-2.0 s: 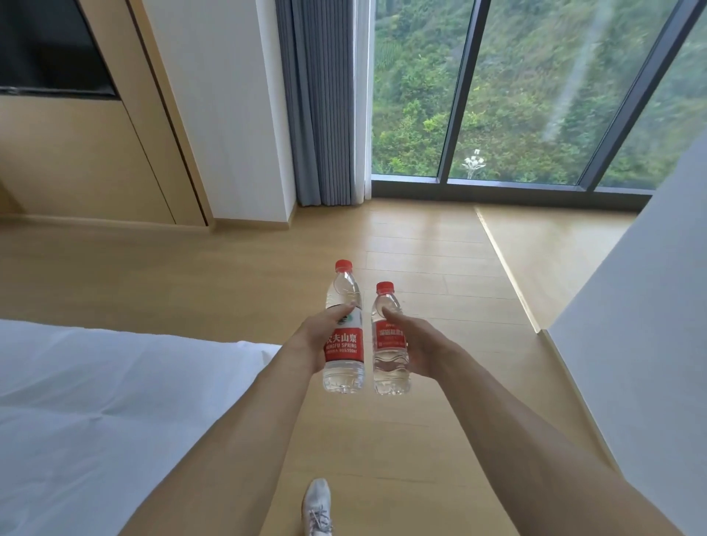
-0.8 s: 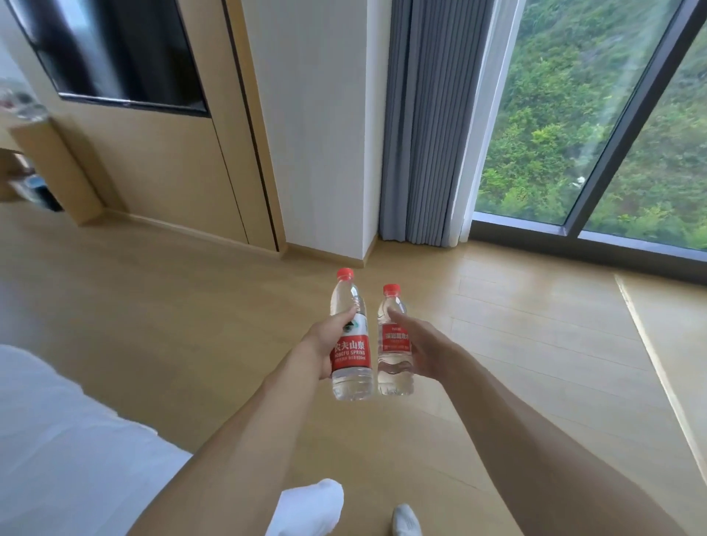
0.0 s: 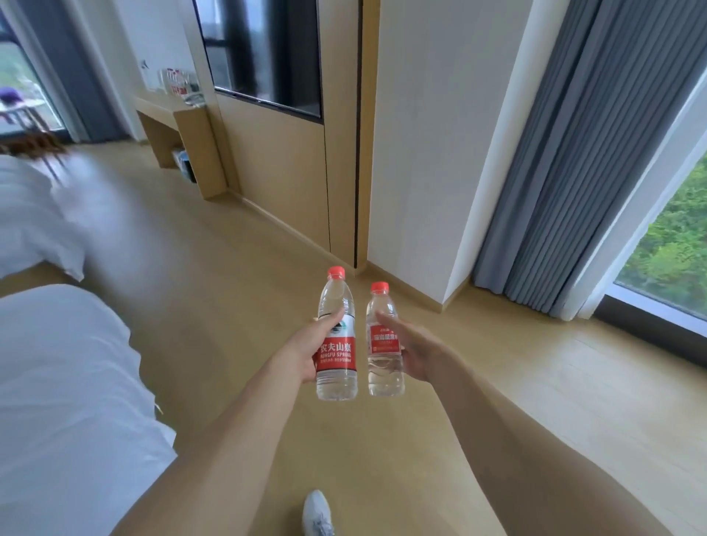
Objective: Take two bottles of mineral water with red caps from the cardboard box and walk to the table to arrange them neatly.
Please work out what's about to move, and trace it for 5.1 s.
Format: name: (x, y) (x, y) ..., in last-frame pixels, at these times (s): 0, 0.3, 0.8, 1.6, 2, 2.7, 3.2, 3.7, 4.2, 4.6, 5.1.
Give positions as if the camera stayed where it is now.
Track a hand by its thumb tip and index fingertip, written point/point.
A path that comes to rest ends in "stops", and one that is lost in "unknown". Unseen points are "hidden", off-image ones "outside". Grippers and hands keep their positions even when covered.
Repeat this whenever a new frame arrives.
tall red-capped water bottle: (336, 336) (289, 276) (234, 229) (205, 178) (184, 167) (129, 144) (110, 130) (100, 122) (76, 113) (73, 111) (75, 100)
short red-capped water bottle: (383, 341) (329, 278) (262, 227) (225, 175) (204, 167) (147, 143) (126, 126) (115, 120) (90, 111) (86, 109) (89, 101)
left hand: (353, 315)/(350, 329) (299, 256)/(300, 270) (240, 217)/(232, 227) (208, 168)/(204, 177) (188, 158)/(183, 167) (131, 131)/(134, 143) (112, 119)/(112, 131) (102, 112)/(105, 122) (79, 104)/(81, 113) (75, 103)/(75, 111) (77, 93)/(77, 101)
right hand: (371, 314)/(372, 326) (318, 254)/(321, 269) (252, 211)/(251, 223) (214, 162)/(213, 176) (193, 155)/(193, 168) (136, 131)/(137, 143) (115, 116)/(116, 127) (105, 111)/(108, 122) (81, 102)/(85, 113) (77, 100)/(81, 111) (81, 93)/(85, 102)

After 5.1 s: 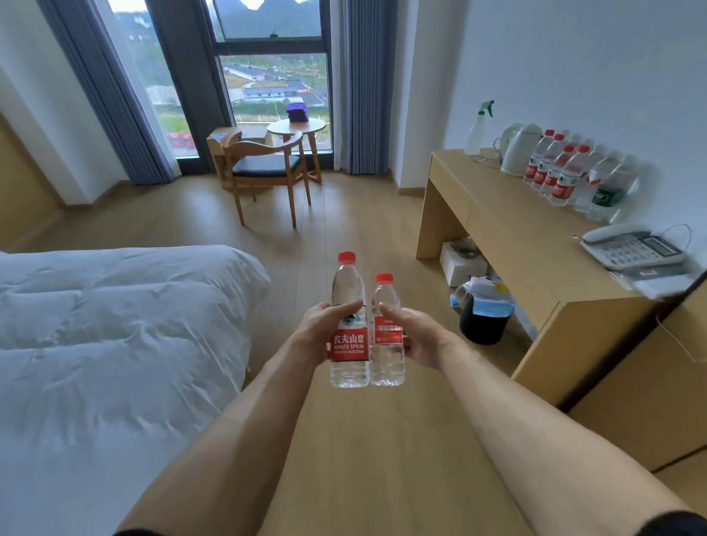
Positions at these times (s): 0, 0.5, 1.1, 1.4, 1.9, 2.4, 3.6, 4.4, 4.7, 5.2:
tall red-capped water bottle: (349, 323) (383, 255) (391, 187) (407, 174) (454, 150) (517, 138) (554, 151) (553, 137) (564, 136) (568, 137)
short red-capped water bottle: (387, 332) (410, 266) (409, 196) (424, 185) (467, 162) (527, 151) (560, 157) (561, 157) (561, 152) (566, 159)
left hand: (366, 306)/(352, 312) (397, 246)/(386, 250) (404, 188)/(399, 194) (419, 177)/(415, 183) (463, 156)/(460, 160) (530, 161)/(533, 161) (557, 185)/(570, 176) (575, 165)/(585, 158) (588, 162)/(593, 157) (596, 161)/(604, 155)
right hand: (376, 306)/(373, 318) (403, 246)/(403, 261) (408, 184)/(414, 199) (425, 178)/(428, 190) (468, 159)/(469, 169) (535, 163)/(541, 170) (566, 188)/(575, 187) (568, 189)/(582, 184) (568, 187)/(581, 179) (573, 190)/(589, 189)

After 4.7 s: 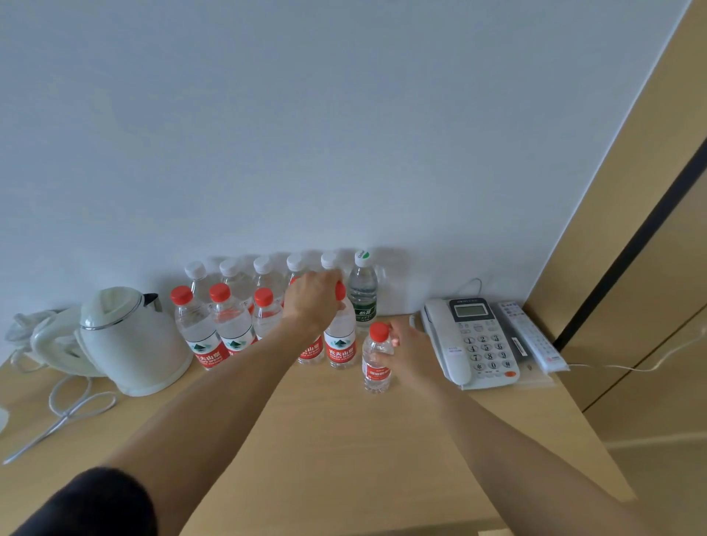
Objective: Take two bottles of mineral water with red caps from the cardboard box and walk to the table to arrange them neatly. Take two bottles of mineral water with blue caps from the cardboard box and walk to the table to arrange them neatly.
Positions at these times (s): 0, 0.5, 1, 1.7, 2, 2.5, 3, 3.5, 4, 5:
tall red-capped water bottle: (340, 329) (337, 320) (334, 319) (333, 317) (331, 319) (329, 321) (323, 324) (319, 328) (319, 328) hidden
short red-capped water bottle: (378, 358) (378, 353) (367, 325) (366, 323) (365, 324) (362, 325) (359, 327) (354, 327) (354, 327) hidden
left hand: (340, 302)/(336, 290) (340, 290)/(332, 273) (339, 291)/(335, 281) (339, 290)/(332, 274) (339, 294)/(331, 277) (337, 292)/(329, 278) (340, 295)/(328, 281) (346, 263)/(331, 252) (458, 294)/(448, 275) outside
right hand: (371, 356)/(379, 334) (373, 350)/(385, 330) (363, 322)/(378, 308) (364, 325)/(380, 313) (363, 323)/(377, 310) (363, 324)/(376, 307) (366, 327)/(379, 307) (385, 292)/(397, 280) (501, 319)/(519, 307) outside

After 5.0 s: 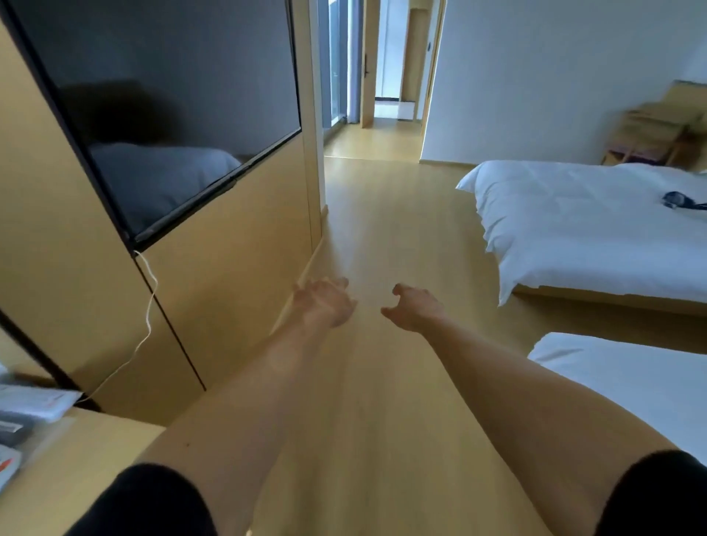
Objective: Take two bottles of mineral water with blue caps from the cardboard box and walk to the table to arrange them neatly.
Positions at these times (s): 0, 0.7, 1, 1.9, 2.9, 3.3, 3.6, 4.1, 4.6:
left hand: (354, 296)/(342, 285) (386, 219)/(381, 214) (394, 211)/(390, 206) (422, 163)/(416, 161) (423, 135)/(422, 135) (424, 131)/(421, 131) (428, 122)/(425, 122) (439, 119)/(437, 119) (441, 108)/(440, 108)
right hand: (380, 308)/(395, 290) (414, 236)/(428, 229) (417, 223)/(431, 218) (437, 171)/(444, 171) (434, 138)/(441, 138) (433, 134)/(439, 136) (438, 127)/(443, 129) (448, 122)/(454, 124) (450, 110)/(456, 112)

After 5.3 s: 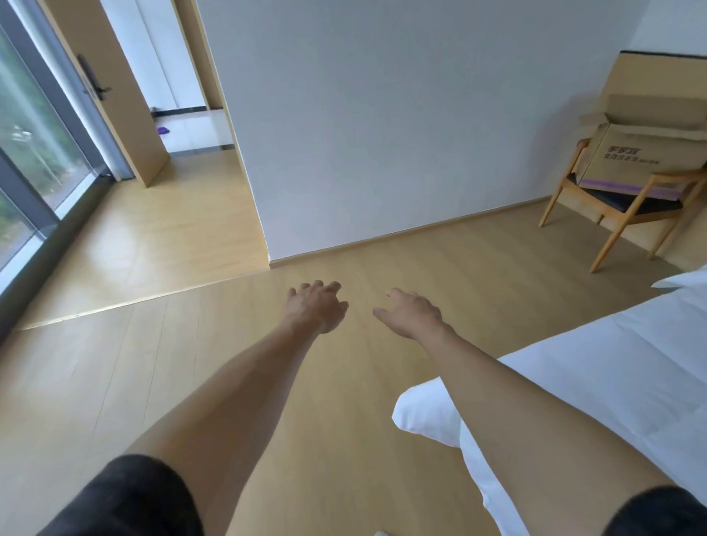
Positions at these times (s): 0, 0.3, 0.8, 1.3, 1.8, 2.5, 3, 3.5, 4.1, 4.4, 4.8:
left hand: (344, 299)/(337, 284) (369, 255)/(362, 246) (399, 201)/(398, 196) (435, 174)/(438, 171) (506, 158)/(507, 155) (607, 143)/(604, 144) (653, 130)/(651, 132) (669, 121)/(666, 122) (681, 112)/(675, 111) (669, 114)/(662, 115) (651, 125)/(644, 126)
right hand: (375, 308)/(390, 293) (396, 269)/(410, 263) (420, 215)/(433, 215) (454, 181)/(469, 176) (525, 169)/(540, 169) (626, 154)/(643, 156) (671, 132)/(690, 135) (694, 119)/outside outside (703, 110)/outside (667, 124)/(671, 124)

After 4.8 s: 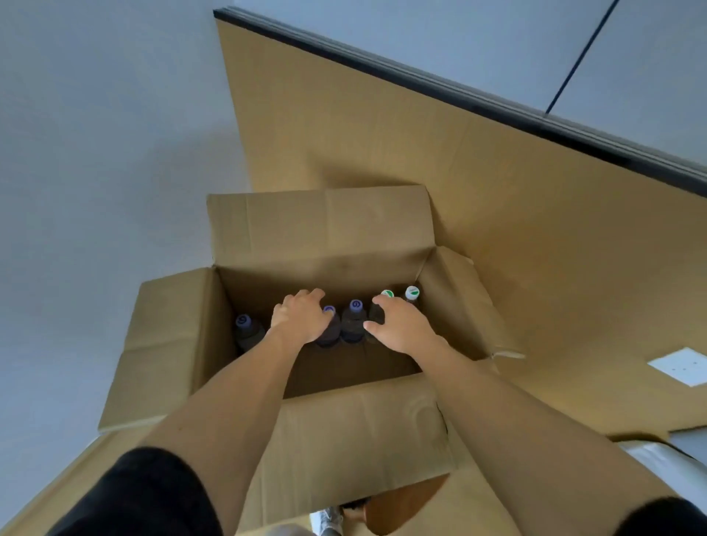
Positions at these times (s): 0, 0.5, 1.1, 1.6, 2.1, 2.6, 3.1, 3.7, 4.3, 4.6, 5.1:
blue-capped Ganten water bottle: (328, 327) (328, 327) (331, 328) (329, 332) (317, 335) (318, 304) (343, 298) (267, 355) outside hidden hidden
blue-capped Ganten water bottle: (353, 323) (353, 323) (352, 320) (353, 328) (358, 330) (373, 304) (385, 292) (322, 319) outside hidden hidden
left hand: (330, 308)/(321, 292) (333, 323)/(321, 301) (325, 336)/(327, 314) (332, 341)/(325, 321) (326, 331)/(322, 319) (318, 274)/(326, 292) (348, 268)/(350, 283) (263, 316)/(254, 330) outside unknown
right hand: (364, 321)/(374, 296) (351, 322)/(360, 293) (356, 328)/(351, 307) (353, 336)/(349, 315) (359, 311)/(357, 307) (366, 261)/(357, 287) (366, 266)/(359, 278) (286, 294)/(287, 305) outside unknown

